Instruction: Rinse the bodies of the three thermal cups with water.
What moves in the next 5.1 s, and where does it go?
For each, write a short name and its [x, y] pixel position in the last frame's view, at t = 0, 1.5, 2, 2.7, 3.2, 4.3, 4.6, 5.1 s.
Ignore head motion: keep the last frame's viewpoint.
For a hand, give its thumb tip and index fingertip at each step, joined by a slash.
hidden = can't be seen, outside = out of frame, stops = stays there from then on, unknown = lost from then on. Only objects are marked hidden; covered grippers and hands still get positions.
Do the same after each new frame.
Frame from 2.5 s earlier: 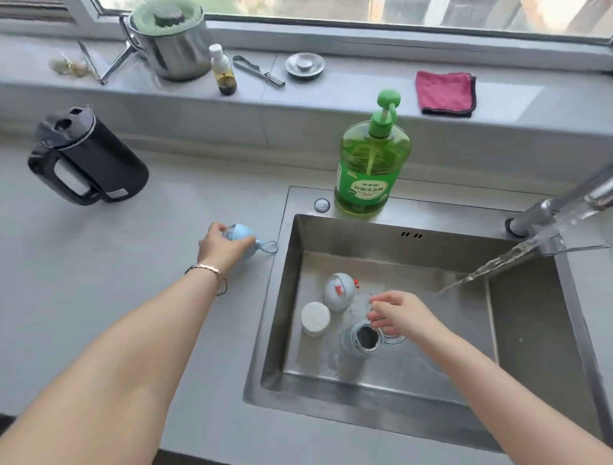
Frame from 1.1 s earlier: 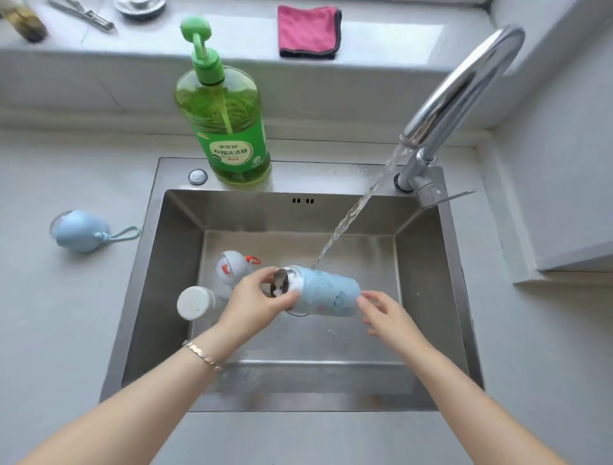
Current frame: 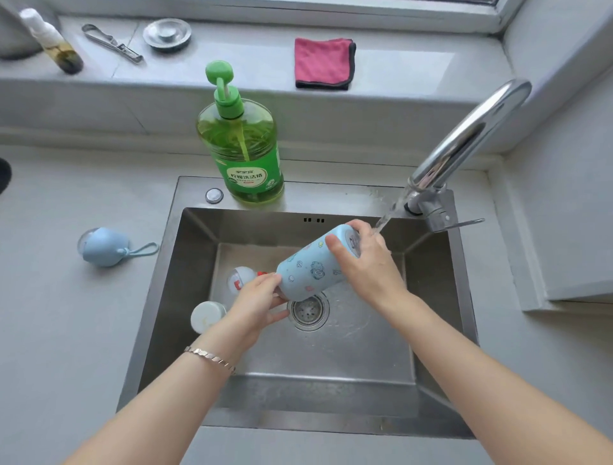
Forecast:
light blue patterned thermal cup body: [314, 267] [318, 254] [369, 243] [398, 245] [376, 251] [438, 326] [397, 281] [410, 279]
curved chrome faucet spout: [467, 134] [467, 134] [467, 134] [467, 134] [467, 134] [467, 134] [467, 134] [492, 144]
left hand: [280, 277]/[290, 277] [285, 258]/[289, 259] [332, 255]/[338, 257] [384, 227]/[392, 217] [310, 285]/[317, 272] [304, 285]/[315, 278] [410, 165]/[418, 154] [450, 194]/[457, 182]
right hand: [329, 236]/[341, 223] [335, 226]/[347, 211] [363, 242]/[395, 202] [367, 275]/[390, 230] [349, 277]/[378, 231] [427, 339]/[434, 304] [373, 301]/[393, 251] [378, 295]/[409, 249]

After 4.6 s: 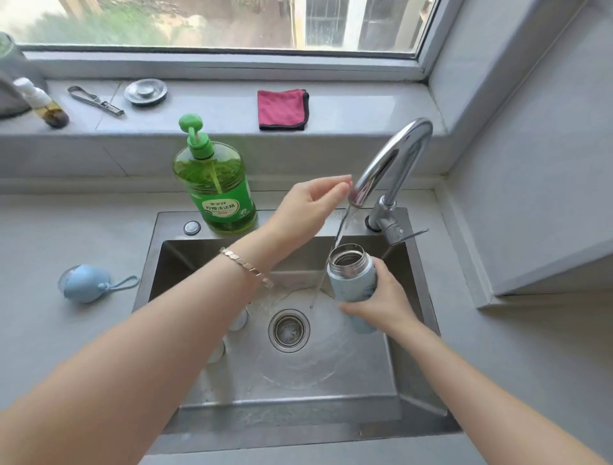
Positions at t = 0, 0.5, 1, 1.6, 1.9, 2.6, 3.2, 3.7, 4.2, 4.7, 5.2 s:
light blue patterned thermal cup body: [353, 285] [360, 283] [348, 287] [332, 322] [352, 322] [348, 320] [366, 314] [364, 317] [360, 283] [363, 272] [378, 356]
curved chrome faucet spout: [387, 160] [407, 166] [402, 170] stops
left hand: [346, 186]/[354, 177] [381, 207]/[386, 197] [276, 301]/[283, 294] [336, 278]/[323, 271] [312, 286]/[324, 288] [283, 279]/[302, 284] [294, 306]/[300, 308] [338, 296]/[333, 291] [328, 285]/[320, 265] [249, 342]/[254, 335] [228, 379]/[233, 370]
right hand: [338, 307]/[351, 261] [341, 301]/[364, 258] [330, 301]/[351, 260] [331, 347]/[326, 289] [396, 294]/[388, 282] [379, 297]/[374, 283] [354, 314]/[369, 269] [384, 314]/[385, 303] [341, 306]/[360, 266] [338, 289]/[361, 255] [365, 388]/[366, 345]

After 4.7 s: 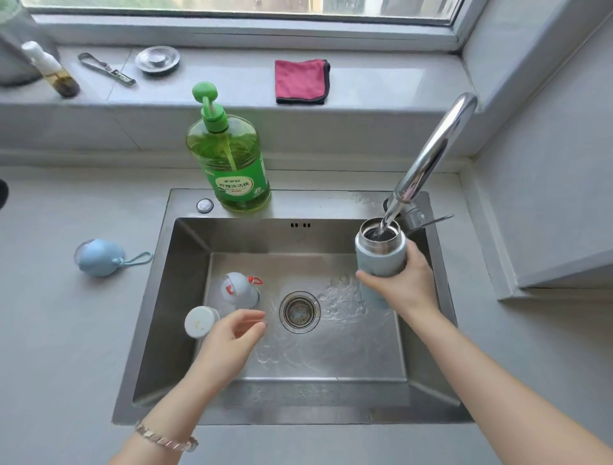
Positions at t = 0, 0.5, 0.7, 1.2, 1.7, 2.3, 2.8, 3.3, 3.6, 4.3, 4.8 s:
light blue patterned thermal cup body: [380, 258] [390, 343] [404, 357] [179, 321] [88, 289] stops
round white lid: [201, 321] [201, 321] [201, 321] [201, 321] [201, 321] [206, 321] [295, 299] [371, 252] [373, 251] [371, 254] [375, 241]
left hand: [262, 323]/[268, 317] [240, 359]/[246, 350] [233, 366]/[238, 355] [156, 346]/[128, 310] [79, 287]/[38, 269] [210, 330]/[201, 295] [306, 317]/[298, 264] [387, 273]/[368, 227] [371, 235]/[382, 247] [356, 234]/[366, 244] [356, 247]/[374, 237]
right hand: [355, 274]/[380, 240] [377, 375]/[380, 332] [389, 389]/[391, 343] [134, 377]/[149, 295] [208, 341]/[209, 312] [278, 357]/[277, 336] [336, 311]/[333, 296] [388, 255]/[382, 248] [386, 246]/[380, 233] [382, 254]/[369, 254] [371, 247]/[380, 231]

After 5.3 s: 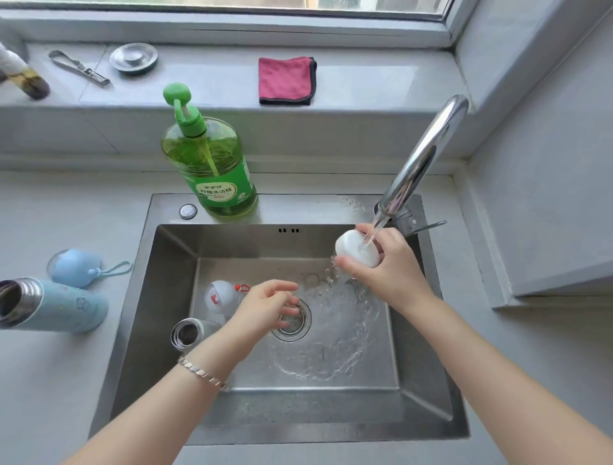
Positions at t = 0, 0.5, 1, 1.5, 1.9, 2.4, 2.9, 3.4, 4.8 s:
round white lid: [356, 249] [356, 266] [316, 332] [137, 377] [70, 368] stops
white thermal cup body: [195, 335] [195, 335] [195, 335] [195, 335] [195, 335] [192, 339] [336, 300] [388, 265] [369, 264]
left hand: [286, 294]/[299, 286] [271, 306]/[281, 298] [236, 358]/[243, 345] [155, 387]/[140, 361] [85, 378]/[50, 361] [196, 334]/[187, 318] [302, 300]/[288, 275] [339, 256]/[333, 245] [321, 241]/[324, 246]
right hand: [335, 255]/[348, 228] [359, 248]/[341, 253] [296, 358]/[310, 291] [160, 421]/[136, 351] [226, 391]/[225, 343] [282, 385]/[283, 345] [388, 301]/[378, 300] [437, 258]/[429, 257] [408, 241]/[397, 255]

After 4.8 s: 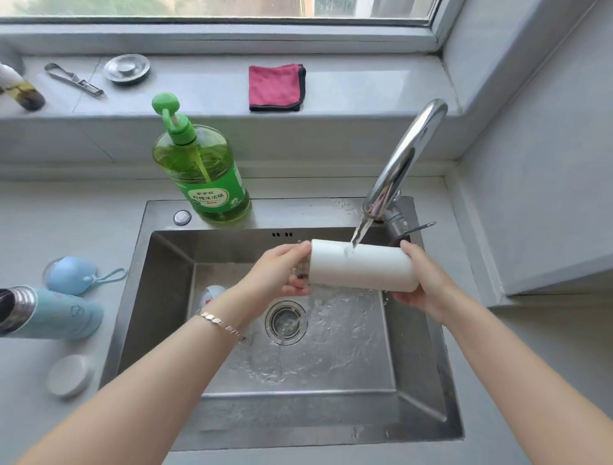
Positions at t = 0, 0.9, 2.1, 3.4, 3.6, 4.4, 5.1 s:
white thermal cup body: [359, 267] [295, 266] [362, 274] [346, 287] [350, 285] [359, 283] [353, 313]
left hand: [310, 244]/[314, 249] [242, 256]/[254, 264] [240, 328]/[244, 321] [263, 320]/[267, 316] [269, 313]/[275, 309] [354, 271]/[342, 248] [277, 271]/[298, 269]
right hand: [397, 243]/[386, 256] [337, 226]/[332, 243] [334, 274]/[355, 235] [323, 291]/[351, 256] [327, 290]/[354, 253] [349, 285]/[372, 254] [408, 294]/[407, 278]

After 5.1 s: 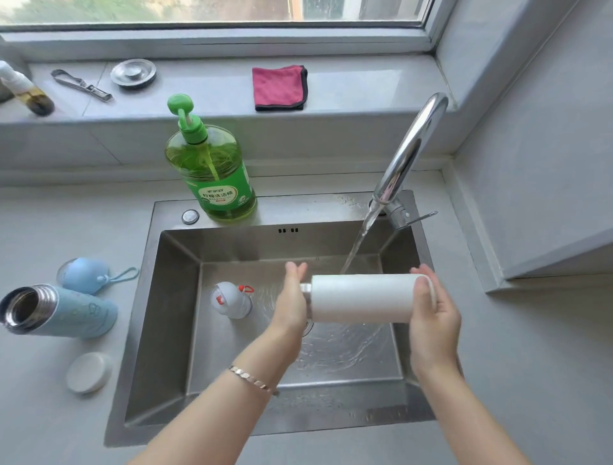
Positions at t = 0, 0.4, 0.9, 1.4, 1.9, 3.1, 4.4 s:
white thermal cup body: [365, 298] [360, 286] [378, 289] [361, 301] [367, 259] [385, 352] outside
left hand: [292, 260]/[310, 260] [288, 246]/[309, 257] [309, 290]/[312, 296] [341, 313]/[330, 271] [339, 268]/[332, 237] [239, 364]/[244, 357] outside
right hand: [416, 277]/[415, 263] [410, 261]/[409, 246] [382, 263]/[383, 240] [390, 286]/[384, 280] [348, 283]/[370, 244] [371, 373]/[370, 332] [153, 403]/[155, 364]

